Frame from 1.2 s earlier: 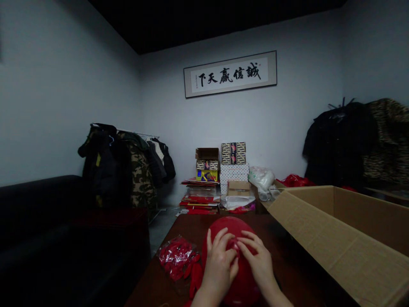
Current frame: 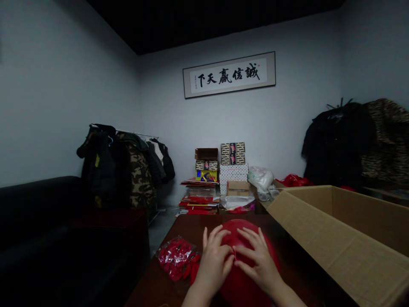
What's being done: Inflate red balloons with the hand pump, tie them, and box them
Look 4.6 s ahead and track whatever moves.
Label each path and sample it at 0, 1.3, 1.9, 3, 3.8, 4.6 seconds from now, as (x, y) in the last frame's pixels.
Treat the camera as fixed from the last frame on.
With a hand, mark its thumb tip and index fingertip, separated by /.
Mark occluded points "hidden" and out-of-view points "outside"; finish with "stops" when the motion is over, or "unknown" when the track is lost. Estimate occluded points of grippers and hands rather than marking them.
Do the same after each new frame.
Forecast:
inflated red balloon: (244, 261) (246, 260) (241, 259) (234, 257) (235, 260) (235, 261)

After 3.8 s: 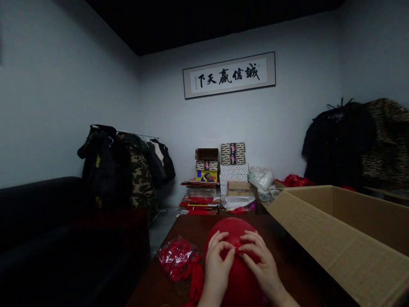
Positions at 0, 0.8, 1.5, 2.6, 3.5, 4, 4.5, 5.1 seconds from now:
left hand: (231, 250)/(235, 253) (233, 251)/(236, 254) (232, 255)/(235, 256) (233, 256)/(236, 256) (231, 260)/(235, 260) (232, 259)/(235, 258) (231, 258)/(235, 258) (237, 262)/(238, 247)

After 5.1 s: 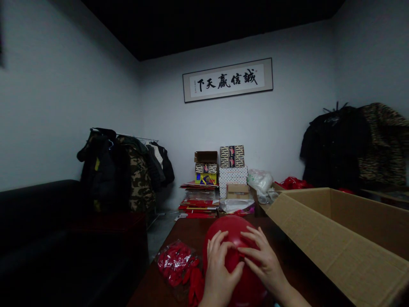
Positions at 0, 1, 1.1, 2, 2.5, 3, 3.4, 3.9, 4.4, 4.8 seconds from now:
inflated red balloon: (236, 258) (296, 204) (309, 203) (339, 201) (339, 198) (337, 195) (341, 194) (354, 215) (385, 236) (378, 237)
left hand: (235, 265)/(236, 249) (306, 238)/(296, 201) (319, 235)/(311, 199) (363, 233)/(343, 193) (382, 233)/(390, 206) (371, 224)/(361, 191) (371, 229)/(363, 198) (369, 240)/(352, 207) (374, 247)/(357, 215) (356, 264)/(341, 232)
right hand: (246, 259)/(238, 250) (326, 244)/(314, 236) (341, 241)/(328, 233) (397, 236)/(386, 230) outside/(401, 236) outside/(403, 234) outside outside (391, 229)/(389, 216) (366, 249)/(355, 228)

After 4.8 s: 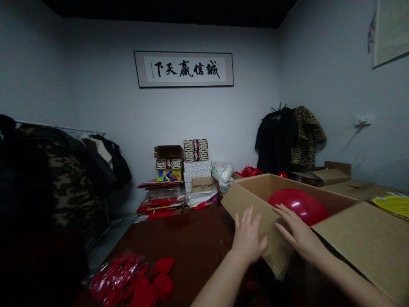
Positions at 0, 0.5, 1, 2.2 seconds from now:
uninflated red balloon: (163, 286) (163, 286) (163, 286) (164, 294)
left hand: (269, 240)/(263, 214) (213, 283)/(212, 253) outside/(151, 303) (162, 306)/outside
right hand: (277, 226)/(273, 209) (214, 274)/(211, 252) outside/(175, 296) (175, 306)/(176, 289)

